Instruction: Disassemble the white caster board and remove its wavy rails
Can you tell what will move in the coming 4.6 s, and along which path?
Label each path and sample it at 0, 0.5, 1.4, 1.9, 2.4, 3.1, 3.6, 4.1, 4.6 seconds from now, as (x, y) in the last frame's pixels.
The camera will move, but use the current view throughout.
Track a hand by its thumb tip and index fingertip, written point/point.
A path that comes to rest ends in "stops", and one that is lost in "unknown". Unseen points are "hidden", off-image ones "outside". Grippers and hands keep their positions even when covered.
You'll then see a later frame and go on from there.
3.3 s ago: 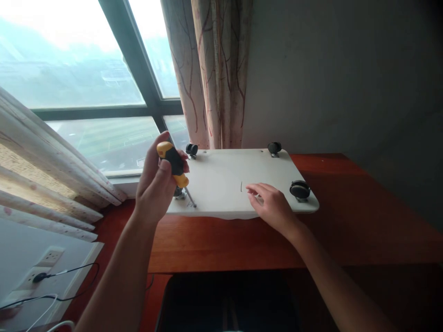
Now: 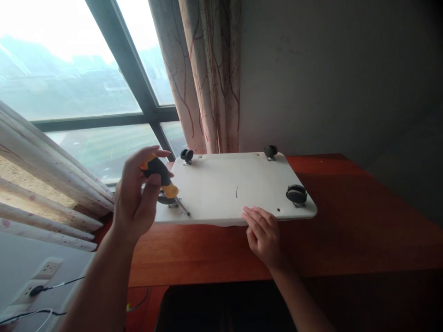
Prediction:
yellow and black screwdriver: (168, 180) (168, 178) (166, 179) (163, 180) (163, 178) (164, 178) (162, 179) (166, 184) (139, 178)
long metal screw: (189, 214) (188, 214) (188, 214) (187, 214) (187, 214) (186, 214) (183, 216) (181, 220) (185, 209)
right hand: (252, 224)/(240, 215) (252, 225)/(241, 215) (252, 225)/(240, 214) (252, 226)/(241, 215) (253, 226)/(240, 214) (252, 225)/(240, 215) (252, 225)/(240, 216) (188, 222)/(193, 212) (183, 212)/(187, 211)

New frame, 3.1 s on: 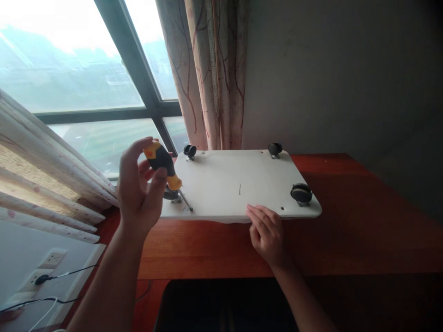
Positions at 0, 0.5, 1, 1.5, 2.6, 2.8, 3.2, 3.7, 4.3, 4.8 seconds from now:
yellow and black screwdriver: (169, 172) (167, 173) (171, 179) (143, 172) (149, 171) (143, 171) (143, 174) (151, 176) (159, 176) (212, 142)
long metal screw: (191, 209) (188, 211) (187, 215) (188, 205) (189, 204) (195, 210) (209, 224) hidden hidden (241, 234)
left hand: (176, 172)/(156, 141) (169, 172)/(155, 137) (165, 175)/(159, 142) (158, 170)/(110, 137) (160, 171)/(120, 139) (155, 171)/(113, 138) (155, 173)/(117, 142) (163, 175)/(128, 146) (169, 176)/(136, 146) (217, 138)/(206, 111)
right hand: (256, 223)/(244, 212) (256, 222)/(244, 213) (191, 217)/(196, 208) (186, 208)/(190, 207) (184, 214)/(187, 206) (192, 206)/(189, 211) (209, 229)/(210, 230) (251, 244)/(242, 243) (241, 239)/(240, 238) (266, 233)/(268, 213)

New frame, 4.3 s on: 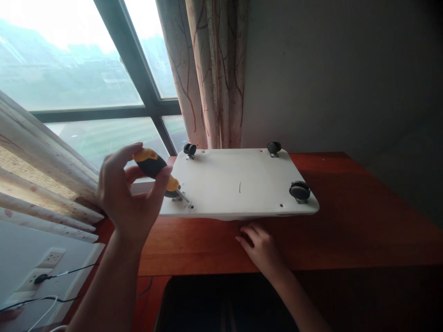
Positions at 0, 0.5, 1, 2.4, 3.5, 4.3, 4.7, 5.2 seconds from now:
yellow and black screwdriver: (162, 173) (213, 141) (256, 121) (194, 122) (195, 120) (194, 123) stops
left hand: (172, 174)/(139, 144) (218, 137)/(208, 110) (257, 116)/(259, 98) (201, 117)/(191, 100) (199, 115)/(190, 98) (195, 117)/(190, 101) (192, 117)/(187, 102) (192, 117)/(187, 101)
right hand: (241, 236)/(240, 234) (265, 229)/(267, 210) (264, 227)/(267, 208) (266, 227)/(264, 212) stops

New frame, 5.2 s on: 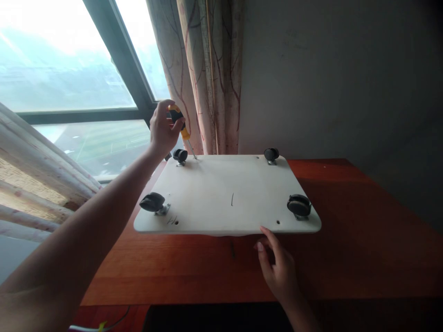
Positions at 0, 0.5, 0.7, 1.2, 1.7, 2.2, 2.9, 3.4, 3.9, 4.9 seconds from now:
left hand: (182, 122)/(175, 105) (182, 121)/(175, 103) (182, 120)/(176, 104) (186, 124)/(180, 107) (188, 125)/(186, 105) (190, 122)/(193, 103) (189, 124)/(188, 107) (189, 127)/(187, 108) (187, 124)/(190, 109) (190, 128)/(185, 103)

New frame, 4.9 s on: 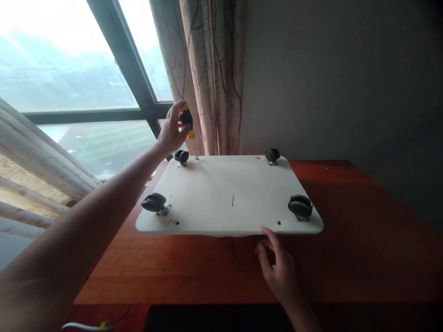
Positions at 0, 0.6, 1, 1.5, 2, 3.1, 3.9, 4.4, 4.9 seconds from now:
left hand: (191, 129)/(187, 103) (190, 122)/(188, 104) (188, 124)/(185, 105) (193, 127)/(194, 101) (189, 123)/(189, 102) (191, 125)/(189, 102) (191, 120)/(185, 103) stops

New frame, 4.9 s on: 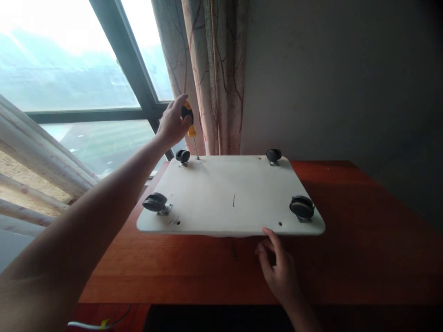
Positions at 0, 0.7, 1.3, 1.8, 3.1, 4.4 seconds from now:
yellow and black screwdriver: (190, 125) (188, 124) (191, 124) (194, 124) (190, 126) (178, 132)
left hand: (190, 120)/(192, 99) (190, 120)/(186, 102) (191, 123)/(192, 100) (193, 121)/(196, 100) (193, 124)/(188, 100) (183, 134)/(179, 105)
right hand: (262, 249)/(260, 230) (264, 249)/(261, 231) (263, 249)/(261, 230) (263, 249)/(261, 230) (262, 249)/(261, 230) (199, 161)/(206, 161)

